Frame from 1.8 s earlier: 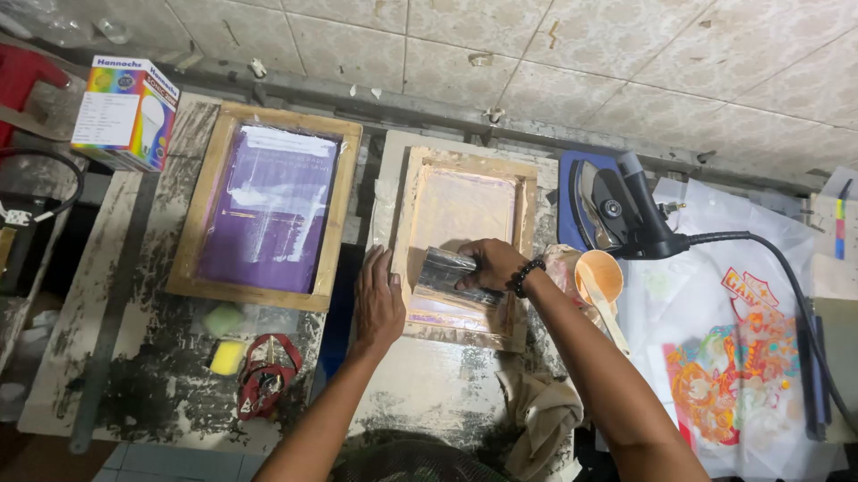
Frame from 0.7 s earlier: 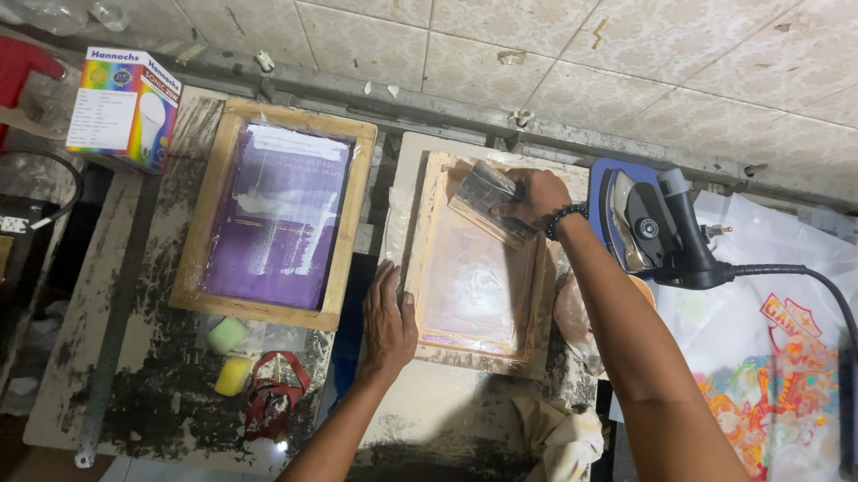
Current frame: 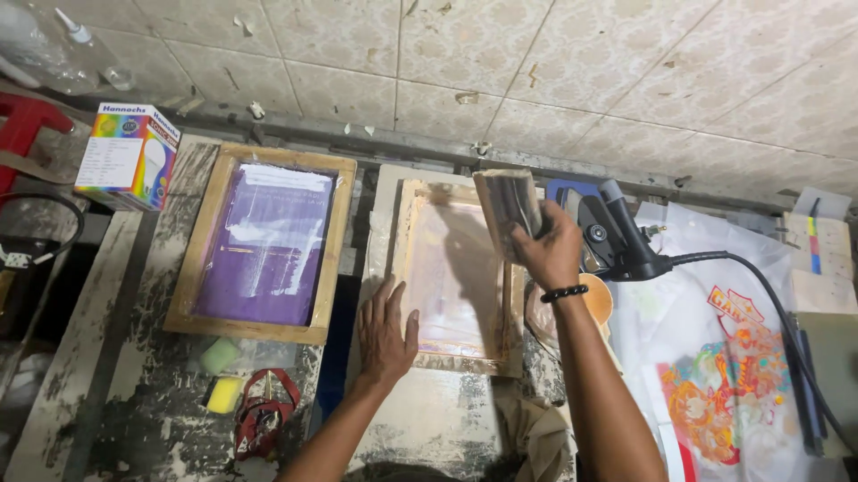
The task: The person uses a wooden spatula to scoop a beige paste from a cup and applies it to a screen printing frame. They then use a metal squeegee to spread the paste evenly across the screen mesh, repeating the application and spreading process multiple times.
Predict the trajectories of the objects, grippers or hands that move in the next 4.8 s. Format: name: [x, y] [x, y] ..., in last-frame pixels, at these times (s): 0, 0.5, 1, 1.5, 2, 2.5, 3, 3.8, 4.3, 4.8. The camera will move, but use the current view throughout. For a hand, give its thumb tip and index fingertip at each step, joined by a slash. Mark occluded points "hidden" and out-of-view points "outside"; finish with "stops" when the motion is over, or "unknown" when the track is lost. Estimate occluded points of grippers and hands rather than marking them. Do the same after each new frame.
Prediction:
dark metal squeegee: [508, 212] [494, 290] [423, 286] [430, 296] [446, 315] [445, 316] [442, 314] [430, 305] [426, 292] [406, 281]
wooden spatula: [606, 343] [606, 343] [606, 343] [614, 329] [565, 312] [551, 296] [546, 296] [533, 339] [531, 362] [525, 296]
left hand: [415, 312]/[405, 285] [470, 317]/[444, 321] [393, 284]/[397, 276] [402, 280]/[400, 270] [430, 292]/[413, 272] [427, 293]/[419, 274] [428, 287]/[419, 273] [416, 277]/[415, 268] [414, 267]/[414, 260] [383, 261]/[377, 253]
right hand: [517, 228]/[526, 217] [490, 289]/[500, 310] [529, 392]/[534, 371] [633, 368]/[639, 360] [598, 336]/[585, 319] [581, 316]/[575, 291] [584, 321]/[576, 298] [571, 361]/[557, 336] [568, 384]/[550, 358] [554, 333]/[544, 313]

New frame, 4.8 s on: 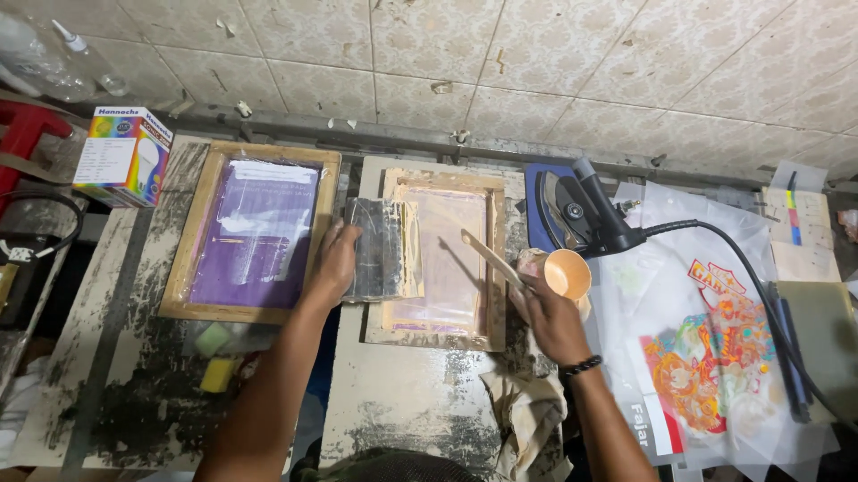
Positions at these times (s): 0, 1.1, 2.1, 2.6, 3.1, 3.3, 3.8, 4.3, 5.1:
dark metal squeegee: [382, 250] [372, 270] [379, 275] [370, 271] [363, 268] [369, 270] [430, 271] [419, 270] [419, 261]
wooden spatula: [499, 262] [443, 290] [481, 273] [439, 248] [429, 261] [441, 277] [546, 251] [529, 263] [523, 316]
left hand: [357, 229]/[355, 226] [351, 246]/[336, 237] [368, 252]/[344, 243] [358, 249]/[336, 242] [350, 247]/[328, 240] [367, 247]/[345, 232] [413, 287]/[410, 271] [419, 293]/[397, 298] [402, 303]/[394, 291]
right hand: [527, 296]/[518, 279] [469, 312]/[460, 297] [504, 301]/[498, 298] [466, 284]/[467, 287] [449, 296]/[448, 293] [467, 309]/[467, 303] [576, 295]/[567, 288] [574, 288]/[552, 281] [571, 323]/[552, 316]

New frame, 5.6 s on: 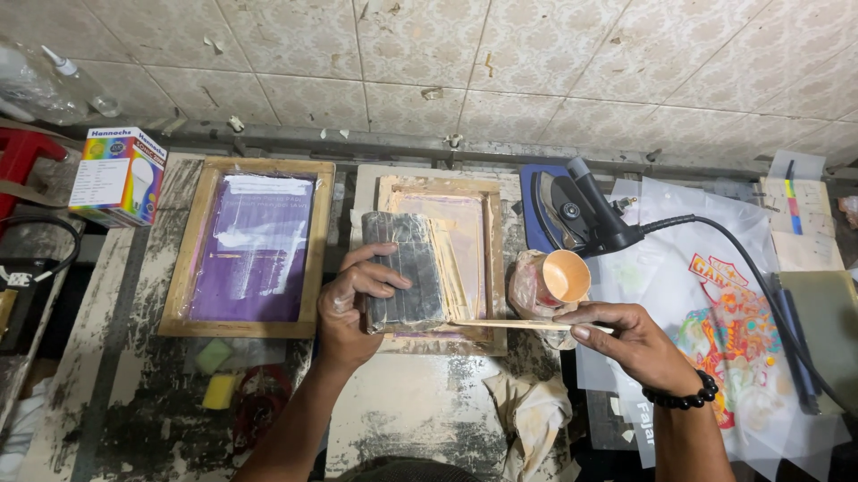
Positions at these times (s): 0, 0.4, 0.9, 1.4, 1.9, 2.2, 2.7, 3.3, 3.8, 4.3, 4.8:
dark metal squeegee: [410, 272] [410, 273] [412, 275] [415, 281] [420, 293] [422, 297] [396, 293] [359, 293] stops
wooden spatula: [523, 323] [521, 322] [519, 310] [517, 289] [524, 272] [525, 261] [493, 239] [444, 258] [430, 248] [422, 246] [440, 241]
left hand: [399, 316]/[387, 304] [406, 315]/[389, 305] [390, 317]/[388, 309] [404, 309]/[388, 316] [400, 321]/[384, 326] [385, 331]/[386, 333] [374, 340]/[354, 322] [326, 313]/[313, 320] [310, 310]/[309, 317] [324, 318]/[309, 316] [338, 326]/[316, 316]
right hand: [571, 327]/[552, 320] [568, 324]/[549, 317] [564, 315]/[547, 314] [559, 294]/[543, 292] [570, 286]/[555, 279] [567, 276]/[554, 272] [531, 260]/[533, 282] [468, 280]/[464, 290] [447, 268]/[444, 278] [445, 281]/[445, 273] [456, 273]/[452, 277]

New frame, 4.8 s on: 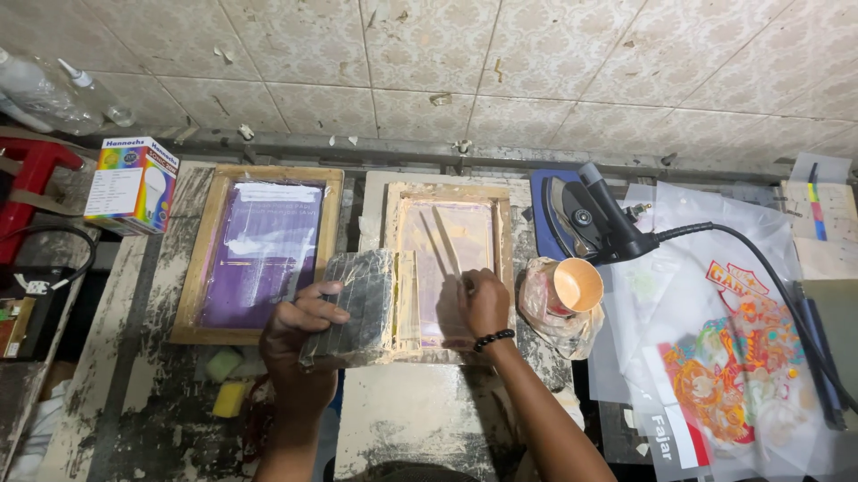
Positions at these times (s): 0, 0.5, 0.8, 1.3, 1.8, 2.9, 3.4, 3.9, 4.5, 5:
dark metal squeegee: [365, 308] [381, 306] [394, 300] [395, 301] [388, 326] [410, 315] [415, 312] [380, 308] [365, 306] [367, 306]
wooden spatula: [449, 249] [517, 293] [586, 310] [608, 312] [579, 273] [483, 296] [495, 322] [507, 295] [474, 271] [469, 271]
left hand: [344, 343]/[322, 332] [374, 330]/[338, 317] [371, 323]/[347, 355] [370, 321]/[352, 339] [372, 303]/[398, 314] [399, 291]/[407, 313] [400, 297]/[414, 298] [362, 295]/[378, 294] [352, 285]/[364, 294] [354, 281]/[369, 290]
right hand: [465, 281]/[461, 285] [533, 329]/[526, 321] [604, 356]/[600, 356] [632, 346]/[632, 338] [614, 322]/[605, 320] [516, 322]/[509, 296] [535, 350]/[523, 322] [532, 322]/[521, 326] [482, 309]/[483, 302] [485, 315]/[482, 312]

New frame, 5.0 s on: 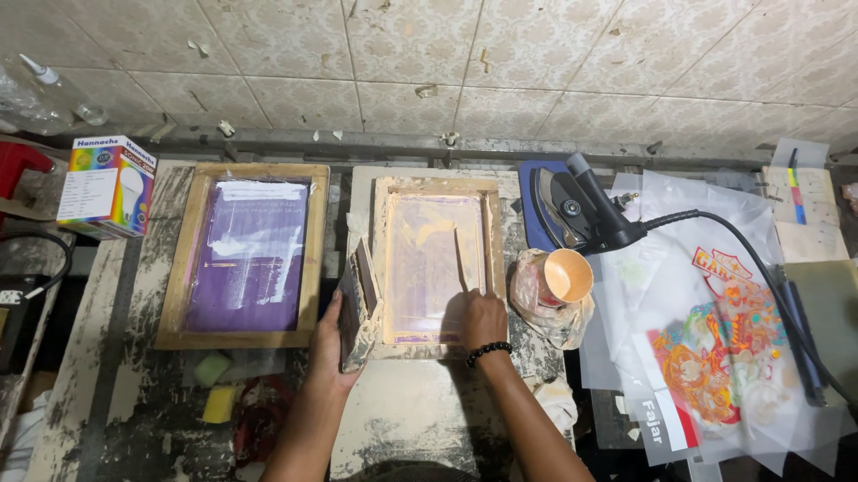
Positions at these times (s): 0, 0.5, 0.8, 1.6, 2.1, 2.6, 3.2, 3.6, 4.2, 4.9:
dark metal squeegee: [358, 305] [360, 306] [359, 306] [452, 330] [435, 296] [447, 203] [442, 208] [432, 236] [433, 248] [434, 259]
wooden spatula: [460, 265] [448, 280] [502, 288] [573, 295] stops
left hand: [344, 280]/[359, 289] [348, 283]/[362, 290] [347, 283]/[361, 287] [429, 344]/[452, 329] [458, 324]/[473, 301] [400, 297]/[382, 279] [391, 290]/[383, 275] stops
right hand: [477, 309]/[474, 306] [470, 317]/[466, 311] [514, 330]/[515, 312] [599, 323]/[610, 304] [473, 323]/[468, 299] [473, 214]/[470, 196] [462, 219]/[456, 209] [457, 246]/[449, 242] [450, 260]/[443, 249] [462, 263]/[460, 261]

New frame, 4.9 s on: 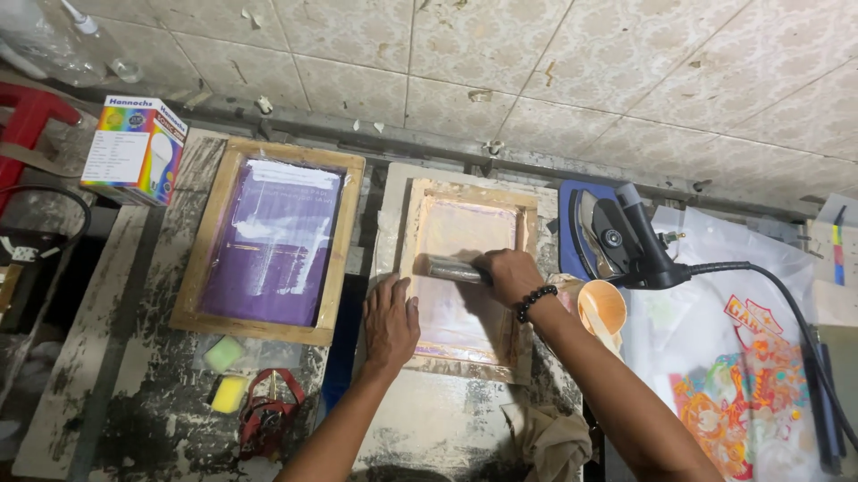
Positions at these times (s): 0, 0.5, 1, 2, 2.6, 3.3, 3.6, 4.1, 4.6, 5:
dark metal squeegee: [459, 270] [458, 276] [459, 254] [454, 237] [455, 252] [453, 249] [452, 283] [454, 264] [454, 243] [455, 273]
right hand: [487, 279]/[485, 277] [481, 286]/[476, 285] [484, 266]/[480, 263] [476, 249]/[473, 243] [475, 265]/[470, 256] [478, 253]/[472, 248] [479, 286]/[474, 281] [470, 279]/[465, 275] [484, 256]/[475, 248] [489, 288]/[480, 274]

